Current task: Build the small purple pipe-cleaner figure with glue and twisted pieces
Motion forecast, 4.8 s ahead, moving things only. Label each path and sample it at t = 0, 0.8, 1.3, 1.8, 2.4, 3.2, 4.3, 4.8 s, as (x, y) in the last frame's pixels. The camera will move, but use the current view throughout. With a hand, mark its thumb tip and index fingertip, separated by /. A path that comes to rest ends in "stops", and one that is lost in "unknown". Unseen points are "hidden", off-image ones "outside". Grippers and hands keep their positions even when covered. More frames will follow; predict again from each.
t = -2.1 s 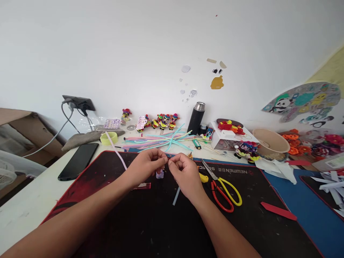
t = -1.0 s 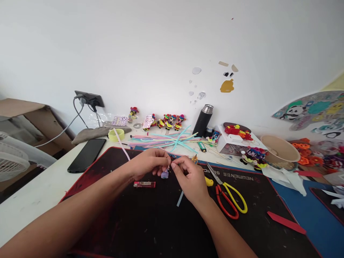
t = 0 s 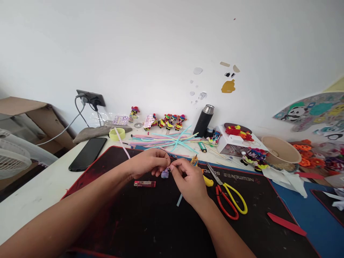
tiny dark craft piece: (169, 168) (170, 169) (175, 162) (174, 162) (173, 164) (176, 161) (172, 162) (173, 163)
left hand: (170, 165)/(168, 168) (172, 167)/(169, 170) (179, 161)/(174, 164) (174, 162)/(173, 164) (175, 162)/(173, 165) (176, 160)/(176, 163) (174, 161)/(172, 162) (174, 163)/(172, 164)
right hand: (172, 166)/(171, 170) (170, 164)/(174, 170) (176, 160)/(179, 165) (174, 161)/(177, 166) (173, 162)/(176, 167) (176, 160)/(179, 164) (172, 161)/(173, 165) (173, 161)/(174, 166)

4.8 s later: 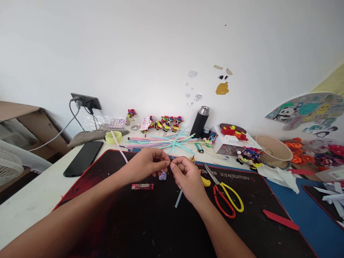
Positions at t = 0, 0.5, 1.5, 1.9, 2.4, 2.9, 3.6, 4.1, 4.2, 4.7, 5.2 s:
tiny dark craft piece: (170, 164) (171, 164) (171, 165) (170, 165) (170, 165) (171, 164) (171, 165) (169, 167) (170, 166) (167, 170) (167, 170)

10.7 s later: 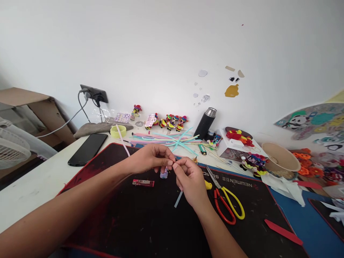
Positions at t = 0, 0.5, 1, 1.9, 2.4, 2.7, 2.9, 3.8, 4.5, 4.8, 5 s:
left hand: (177, 164)/(173, 163) (178, 163)/(173, 163) (177, 163)/(170, 165) (173, 164)/(169, 165) (169, 166)/(168, 168) (167, 165)/(167, 168) (167, 166)/(166, 169) (166, 167)/(165, 170) (166, 170)/(163, 172) (166, 170)/(164, 172) (174, 164)/(169, 168)
right hand: (173, 162)/(175, 169) (173, 162)/(175, 169) (173, 162)/(174, 169) (174, 161)/(173, 167) (172, 164)/(171, 166) (172, 165)/(171, 167) (171, 166)/(169, 169) (170, 168)/(168, 168) (168, 169)/(165, 172) (169, 168)/(167, 172) (173, 164)/(173, 170)

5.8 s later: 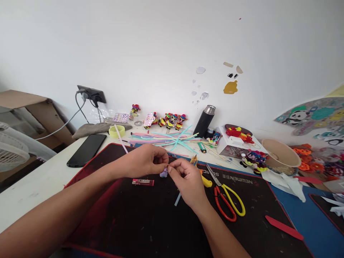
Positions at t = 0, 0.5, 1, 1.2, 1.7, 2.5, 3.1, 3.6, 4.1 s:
tiny dark craft piece: (167, 168) (159, 176) (158, 177) (158, 178) (159, 177) (164, 171) (166, 170) (168, 168) (168, 168)
left hand: (166, 168)/(164, 169) (156, 178)/(155, 178) (157, 180)/(155, 179) (156, 180)/(154, 180) (158, 179)/(155, 178) (159, 176)/(161, 175) (165, 174)/(162, 173) (168, 173)/(164, 172) (170, 169)/(167, 169)
right hand: (168, 167)/(169, 172) (160, 178)/(160, 182) (159, 179)/(160, 183) (160, 179)/(159, 184) (162, 179)/(160, 183) (164, 173)/(166, 177) (165, 171)/(168, 173) (165, 169)/(169, 173) (168, 166)/(172, 171)

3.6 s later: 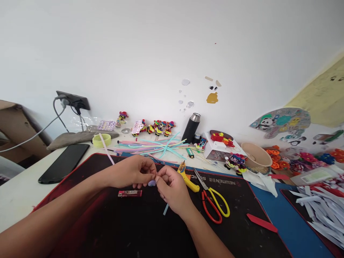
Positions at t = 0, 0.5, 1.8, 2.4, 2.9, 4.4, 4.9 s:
left hand: (156, 181)/(153, 180) (158, 177)/(156, 177) stops

